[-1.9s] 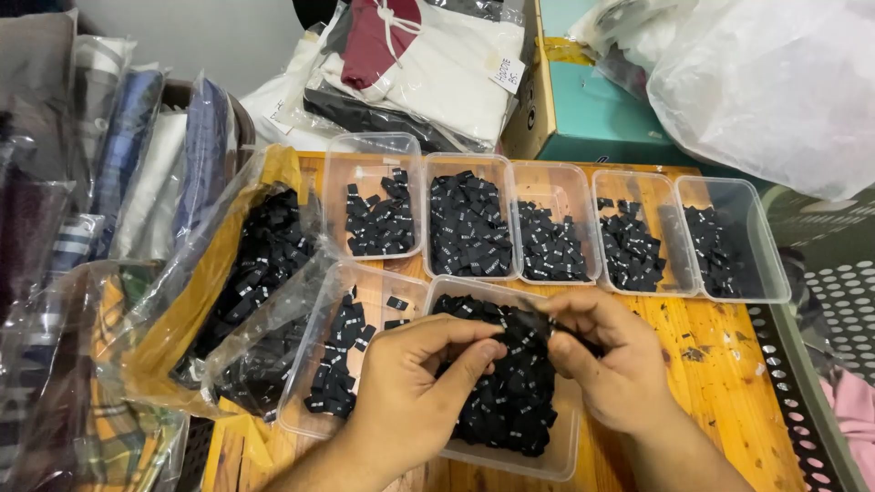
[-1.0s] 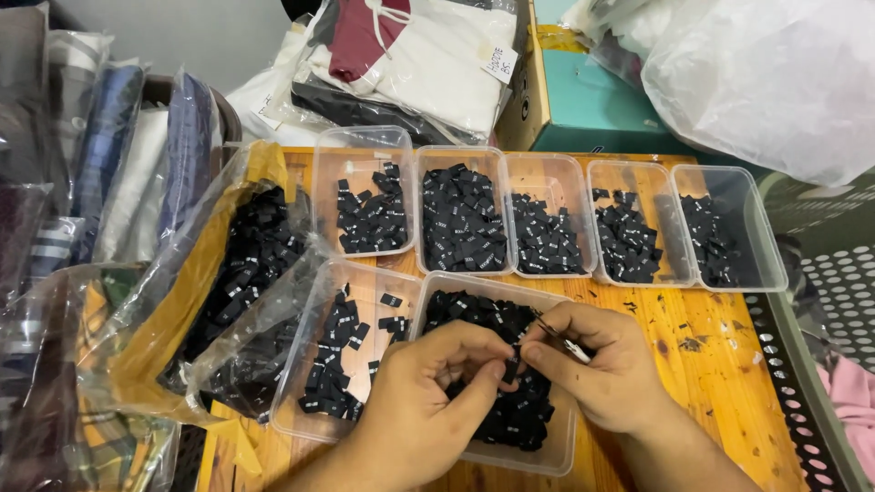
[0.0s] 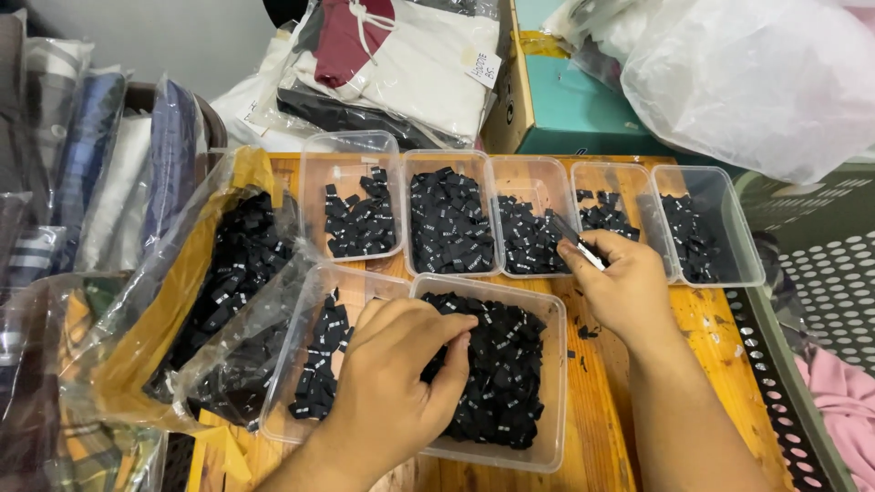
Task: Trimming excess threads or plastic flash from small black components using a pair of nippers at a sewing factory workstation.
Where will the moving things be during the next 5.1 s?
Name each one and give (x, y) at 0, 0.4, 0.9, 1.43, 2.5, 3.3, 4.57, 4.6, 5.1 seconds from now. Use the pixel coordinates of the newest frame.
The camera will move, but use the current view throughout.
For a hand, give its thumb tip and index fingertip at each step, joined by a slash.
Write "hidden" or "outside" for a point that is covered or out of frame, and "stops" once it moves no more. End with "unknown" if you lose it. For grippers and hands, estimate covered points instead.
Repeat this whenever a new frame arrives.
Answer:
small metal thread nippers: (580, 246) (584, 260) (543, 355) (557, 357) (566, 345) (505, 345) (495, 354) stops
small black size label: hidden hidden hidden (487, 343) (494, 352) (463, 333) (457, 342) stops
left hand: (464, 333)/(474, 325) (434, 370)/(449, 371) (424, 350)/(438, 361) (477, 356)/(482, 313) (499, 373)/(500, 333) (460, 342)/(465, 335) (455, 345)/(458, 346) stops
right hand: (563, 246)/(563, 246) (564, 255)/(552, 231) (536, 356)/(503, 330) (504, 349)/(491, 332) (506, 342)/(506, 351) (525, 356)/(490, 334) (504, 369)/(480, 345) stops

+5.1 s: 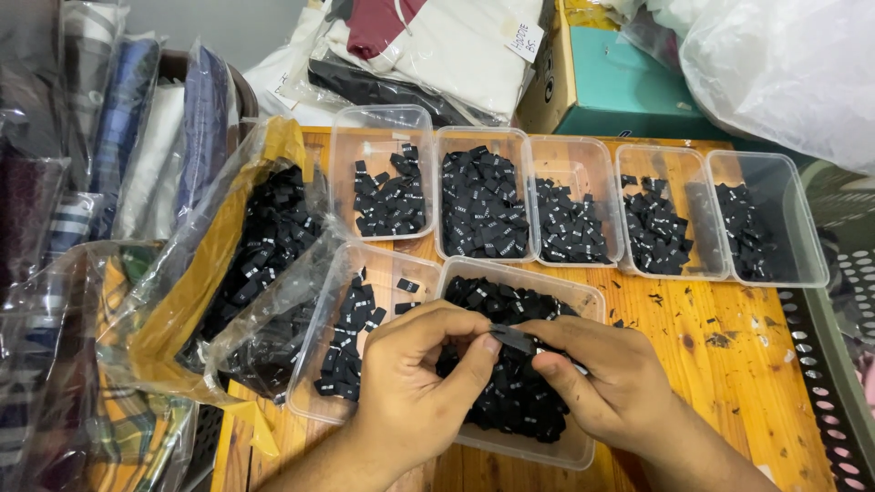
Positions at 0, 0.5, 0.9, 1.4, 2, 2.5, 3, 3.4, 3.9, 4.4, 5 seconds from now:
small metal thread nippers: (532, 344) (531, 345) (532, 346) (532, 348) (545, 331) (594, 321) (584, 328) (567, 350) (539, 344) (517, 347) (518, 348)
small black size label: (494, 331) (491, 331) (492, 331) (493, 333) (503, 329) (507, 331) (525, 315) (522, 357) (489, 328) stops
left hand: (490, 334)/(493, 338) (489, 334)/(492, 338) (489, 334)/(492, 338) (492, 336)/(495, 340) (495, 334)/(501, 330) (483, 332)/(513, 322) (503, 356)/(535, 322) (516, 360)/(538, 344) (483, 332)/(474, 326) (484, 335)/(469, 311) (488, 343)/(473, 318)
right hand: (541, 362)/(514, 335) (538, 362)/(513, 335) (537, 360)/(514, 333) (539, 366)/(514, 335) (553, 345)/(526, 316) (558, 329)/(552, 313) (544, 347)/(548, 350) (525, 367)/(528, 367) (545, 356)/(520, 361) (526, 369)/(510, 365) (528, 371)/(511, 367)

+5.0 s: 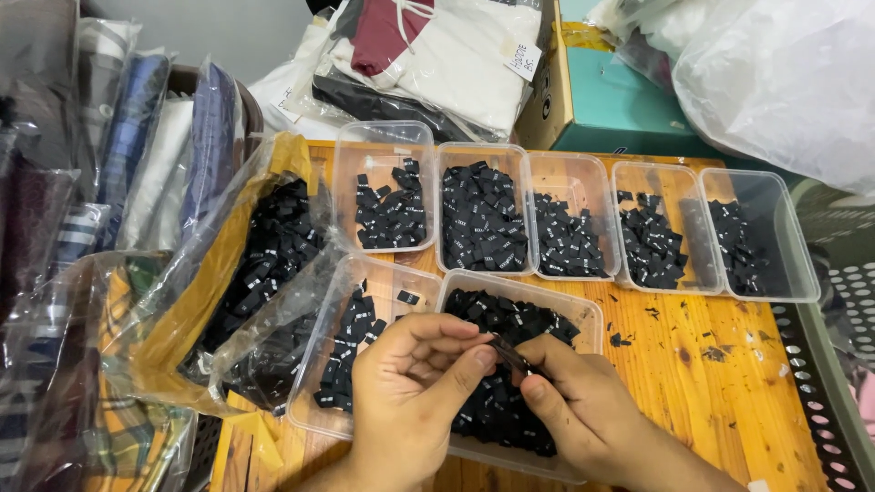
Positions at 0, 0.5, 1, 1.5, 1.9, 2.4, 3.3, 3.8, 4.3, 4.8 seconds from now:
small metal thread nippers: (518, 361) (518, 361) (522, 361) (519, 360) (522, 361) (568, 339) (553, 233) (615, 254) (605, 308) (601, 311)
small black size label: (492, 343) (493, 345) (494, 346) (493, 344) (494, 344) (502, 350) (532, 246) hidden hidden hidden
left hand: (490, 356)/(475, 330) (490, 357)/(476, 335) (491, 357)/(476, 338) (491, 356)/(476, 337) (492, 357)/(478, 338) (506, 366)/(494, 337) unknown
right hand: (528, 384)/(511, 380) (528, 385)/(508, 376) (530, 380)/(518, 382) (529, 383)/(511, 380) (530, 379)/(513, 374) (546, 357)/(531, 349) (531, 251)/(533, 254) (573, 261)/(569, 245) (583, 309)/(566, 286) (554, 309)/(556, 292)

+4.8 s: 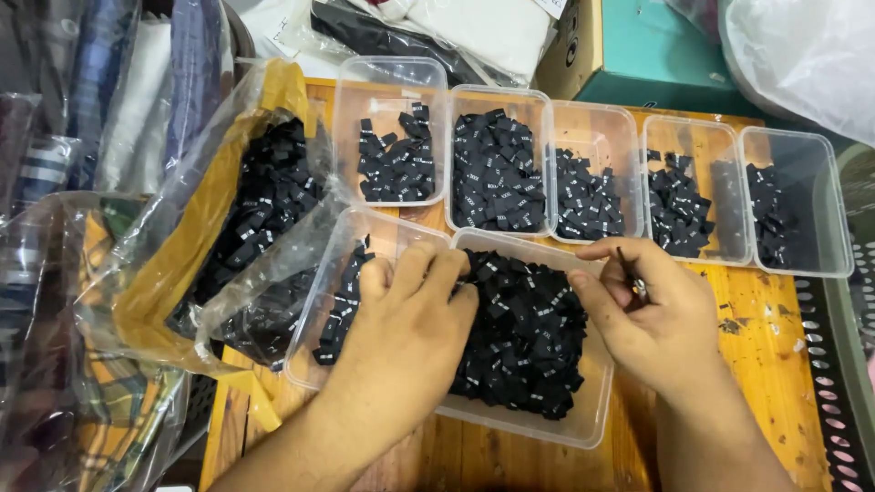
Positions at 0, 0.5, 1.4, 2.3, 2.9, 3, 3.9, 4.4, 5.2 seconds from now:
small metal thread nippers: (633, 279) (619, 295) (607, 337) (559, 323) (542, 329) (540, 331) stops
small black size label: hidden hidden (526, 344) (505, 308) (507, 309) (508, 310) (507, 314) stops
left hand: (443, 313)/(458, 310) (475, 314)/(473, 316) (519, 361)/(517, 322) (498, 316)/(501, 314) (499, 313)/(505, 303) (502, 318)/(504, 306) (502, 324)/(504, 317) stops
right hand: (579, 274)/(582, 256) (567, 290)/(571, 274) (535, 342)/(532, 338) (565, 333)/(541, 308) (552, 343)/(533, 320) (553, 345)/(534, 319) (549, 349)/(525, 318) (545, 352)/(518, 312) (544, 353)/(518, 314)

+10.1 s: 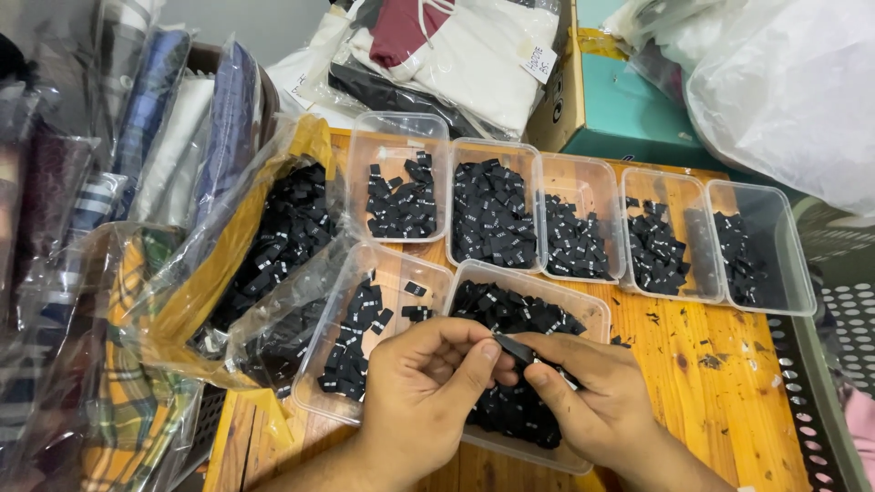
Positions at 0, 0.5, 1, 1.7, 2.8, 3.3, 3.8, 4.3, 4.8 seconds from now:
small metal thread nippers: (525, 354) (527, 355) (558, 350) (585, 359) (580, 372) (578, 358) (580, 355) (577, 365) (557, 353)
small black size label: (496, 338) (497, 340) (511, 338) (524, 347) (531, 373) (529, 362) (531, 370) (528, 370) (509, 346)
left hand: (494, 349)/(499, 347) (498, 351)/(503, 351) (503, 348)/(508, 336) (493, 366)/(531, 329) (526, 383)/(526, 376) (515, 364)/(517, 353) (526, 378)/(524, 360) (530, 381)/(532, 363) (508, 354)/(512, 352)
right hand: (529, 368)/(507, 342) (533, 371)/(510, 343) (551, 360)/(530, 331) (550, 364)/(546, 346) (546, 389)/(544, 394) (551, 379)/(543, 380) (545, 373)/(546, 377) (541, 373)/(539, 373) (570, 352)/(527, 359)

